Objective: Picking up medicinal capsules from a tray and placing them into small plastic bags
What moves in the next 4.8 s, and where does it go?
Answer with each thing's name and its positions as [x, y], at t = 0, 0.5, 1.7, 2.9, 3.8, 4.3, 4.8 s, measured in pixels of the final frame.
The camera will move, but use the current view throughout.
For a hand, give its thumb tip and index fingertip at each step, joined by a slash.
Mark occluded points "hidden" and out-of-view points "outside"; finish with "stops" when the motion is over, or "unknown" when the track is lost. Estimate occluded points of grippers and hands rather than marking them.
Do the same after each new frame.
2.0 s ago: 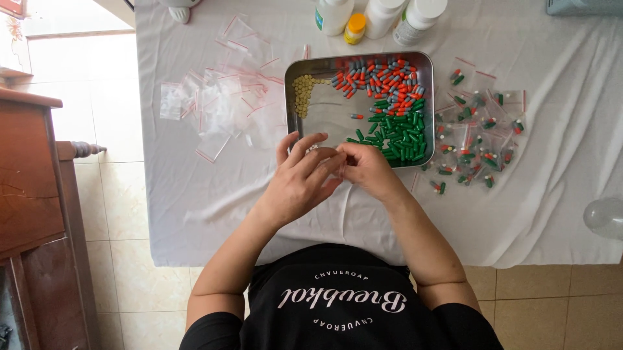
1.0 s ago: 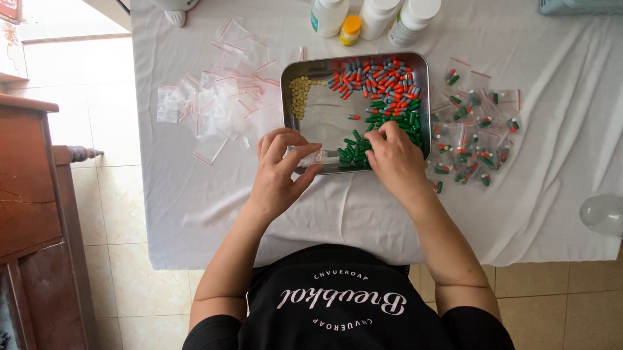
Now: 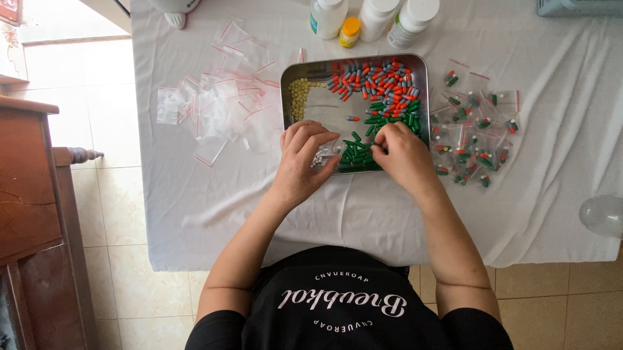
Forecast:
small clear zip bag: [329, 152] [339, 143] [323, 139] [292, 133] [297, 141] [259, 147] [275, 145]
orange and grey capsule: [352, 118] [352, 118] [343, 131] hidden hidden [253, 149] hidden
left hand: [339, 156]/[338, 136] [347, 149]/[348, 128] [332, 142]/[328, 121] [306, 137]/[296, 115] [308, 146]/[301, 121] [274, 148]/[263, 125] [287, 150]/[275, 127]
right hand: [375, 149]/[381, 142] [364, 142]/[361, 136] [344, 134]/[345, 123] [324, 83]/[328, 87] [329, 134]/[326, 129] [308, 145]/[307, 143] [303, 148]/[308, 143]

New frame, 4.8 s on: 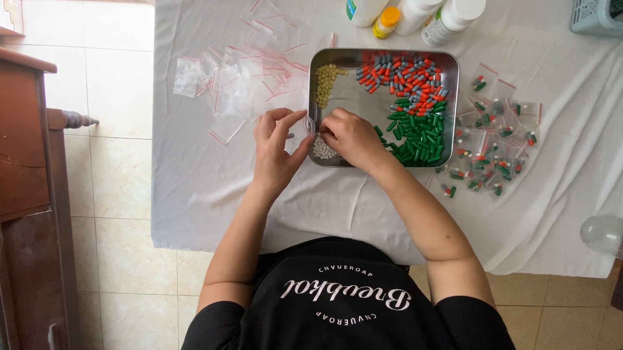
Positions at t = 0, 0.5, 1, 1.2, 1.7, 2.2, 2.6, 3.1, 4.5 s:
small clear zip bag: [302, 130] [311, 132] [320, 143] [336, 141] [349, 147] [351, 160] [351, 166] [360, 170] [385, 178]
green capsule: hidden hidden hidden [326, 145] [339, 151] [345, 168] [344, 175] [352, 175] [372, 183]
orange and grey capsule: hidden hidden hidden hidden hidden [351, 170] [351, 176] [359, 177] [380, 186]
left hand: [312, 137]/[305, 112] [318, 139]/[314, 113] [329, 148]/[328, 121] [332, 156]/[328, 119] [345, 159]/[345, 144] [358, 148]/[355, 145] [355, 150]/[353, 148] [355, 159]/[355, 155] [381, 156]/[377, 154]
right hand: [324, 137]/[330, 133] [332, 128]/[333, 122] [328, 141]/[334, 133] [350, 134]/[350, 129] [360, 136]/[359, 131] [362, 144]/[362, 142] [358, 150]/[358, 148] [364, 161]/[365, 161] [388, 160]/[387, 157]

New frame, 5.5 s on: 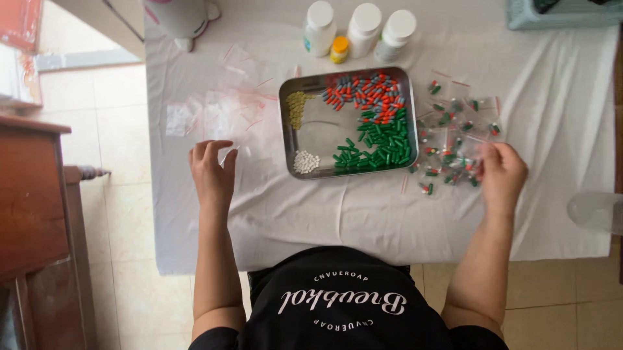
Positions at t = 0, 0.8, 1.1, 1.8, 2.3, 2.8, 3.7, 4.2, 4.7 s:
small clear zip bag: [477, 156] [446, 147] [445, 146] [478, 201] stops
small clear zip bag: hidden hidden [208, 160] [329, 125] [329, 121] [328, 121] [325, 130] [324, 146] [337, 147]
left hand: [232, 154]/[231, 145] [217, 158]/[201, 146] [201, 155]/[201, 158] [332, 135]/[328, 126] [332, 138]/[332, 134] [330, 136]/[329, 133] [328, 142]/[326, 139] [324, 146]/[318, 147] [334, 148]/[341, 131]
right hand: [486, 143]/[480, 146] [452, 136]/[448, 133] [447, 137]/[443, 132] [341, 128]/[342, 138] [333, 141]/[334, 125] [331, 140]/[332, 126] [332, 139]/[329, 131] [332, 139]/[330, 137] [340, 149]/[338, 145]

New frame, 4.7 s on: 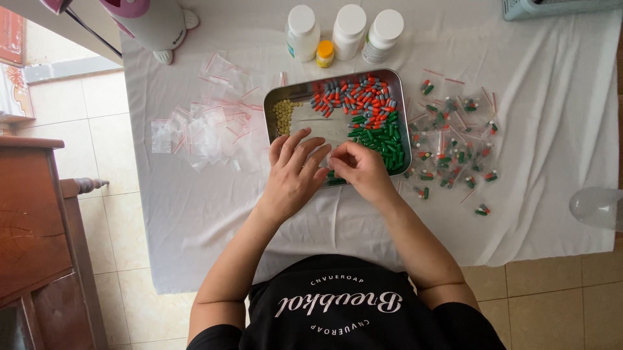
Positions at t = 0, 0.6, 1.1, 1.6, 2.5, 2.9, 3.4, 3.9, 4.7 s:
small clear zip bag: [328, 160] [330, 165] [334, 163] [310, 163] [315, 154] [303, 154] [300, 156] [304, 152] [283, 157]
orange and grey capsule: hidden hidden hidden hidden hidden hidden hidden [321, 142] [287, 156]
left hand: [324, 163]/[329, 147] [332, 170]/[332, 155] [335, 176]/[334, 170] [318, 168]/[313, 152] [328, 161]/[319, 141] [318, 156]/[307, 140] [314, 159]/[302, 142] [317, 158]/[306, 139] [298, 161]/[283, 143]
right hand: [331, 162]/[329, 157] [328, 163]/[331, 162] [336, 175]/[332, 171] [357, 155]/[358, 149] [330, 149]/[330, 147] [340, 117]/[339, 113] [327, 104]/[332, 100] [320, 143]/[321, 139] [318, 142]/[314, 140]

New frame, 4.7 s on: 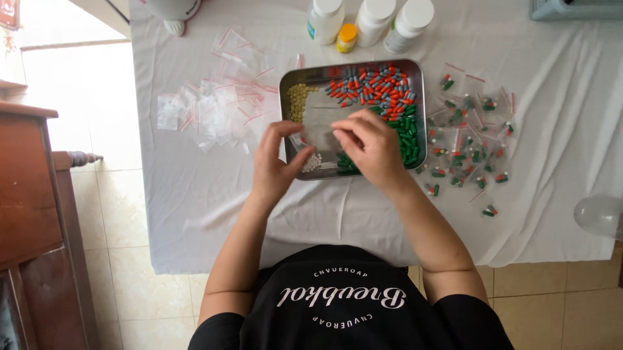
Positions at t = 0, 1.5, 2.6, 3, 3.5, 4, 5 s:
small clear zip bag: [299, 142] [304, 152] [280, 142] [284, 142] [323, 147] [325, 149] [344, 169]
orange and grey capsule: [303, 142] hidden [279, 141] [282, 142] hidden hidden [339, 174]
left hand: [313, 148]/[300, 128] [320, 157]/[309, 136] [291, 148]/[273, 131] [295, 150]/[277, 131] [338, 157]/[326, 133] [338, 148]/[323, 132] [348, 156]/[346, 154]
right hand: [336, 130]/[333, 127] [316, 144]/[318, 142] [312, 156]/[316, 150] [317, 150]/[319, 148] [346, 137]/[347, 130] [337, 149]/[342, 140] [353, 157]/[353, 157]

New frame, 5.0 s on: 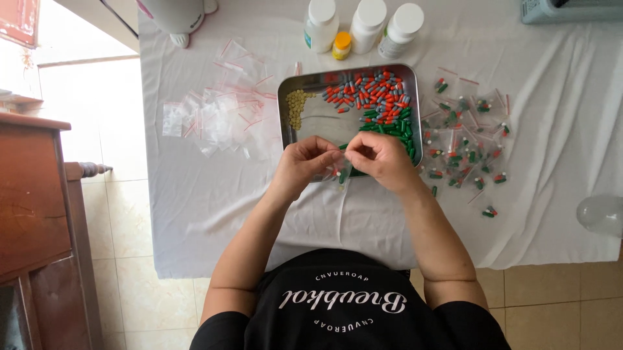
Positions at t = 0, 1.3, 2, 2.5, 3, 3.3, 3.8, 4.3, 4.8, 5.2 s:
small clear zip bag: [339, 168] [341, 170] [339, 168] [338, 166] [397, 151] [471, 142] [476, 139] [474, 145] [466, 142] [468, 143]
green capsule: [343, 177] [344, 176] [343, 173] [343, 170] [392, 160] [478, 149] hidden hidden hidden hidden
orange and grey capsule: [334, 173] [336, 177] [334, 173] [364, 163] [394, 154] [468, 149] hidden hidden hidden hidden
left hand: [342, 156]/[340, 154] [342, 159]/[339, 156] [339, 160]/[335, 160] [336, 160]/[331, 159] [279, 142]/[279, 139] [211, 140]/[184, 122] [202, 139]/[195, 126] [191, 135]/[182, 129] [188, 107]/[179, 100] [176, 101]/[175, 105]
right hand: [347, 156]/[347, 156] [341, 156]/[342, 159] [340, 157]/[343, 158] [340, 153]/[340, 155] [406, 133]/[401, 131] [490, 130]/[485, 121] [489, 128]/[497, 117] [482, 131]/[484, 120] [471, 130]/[472, 120] [473, 132]/[473, 123]

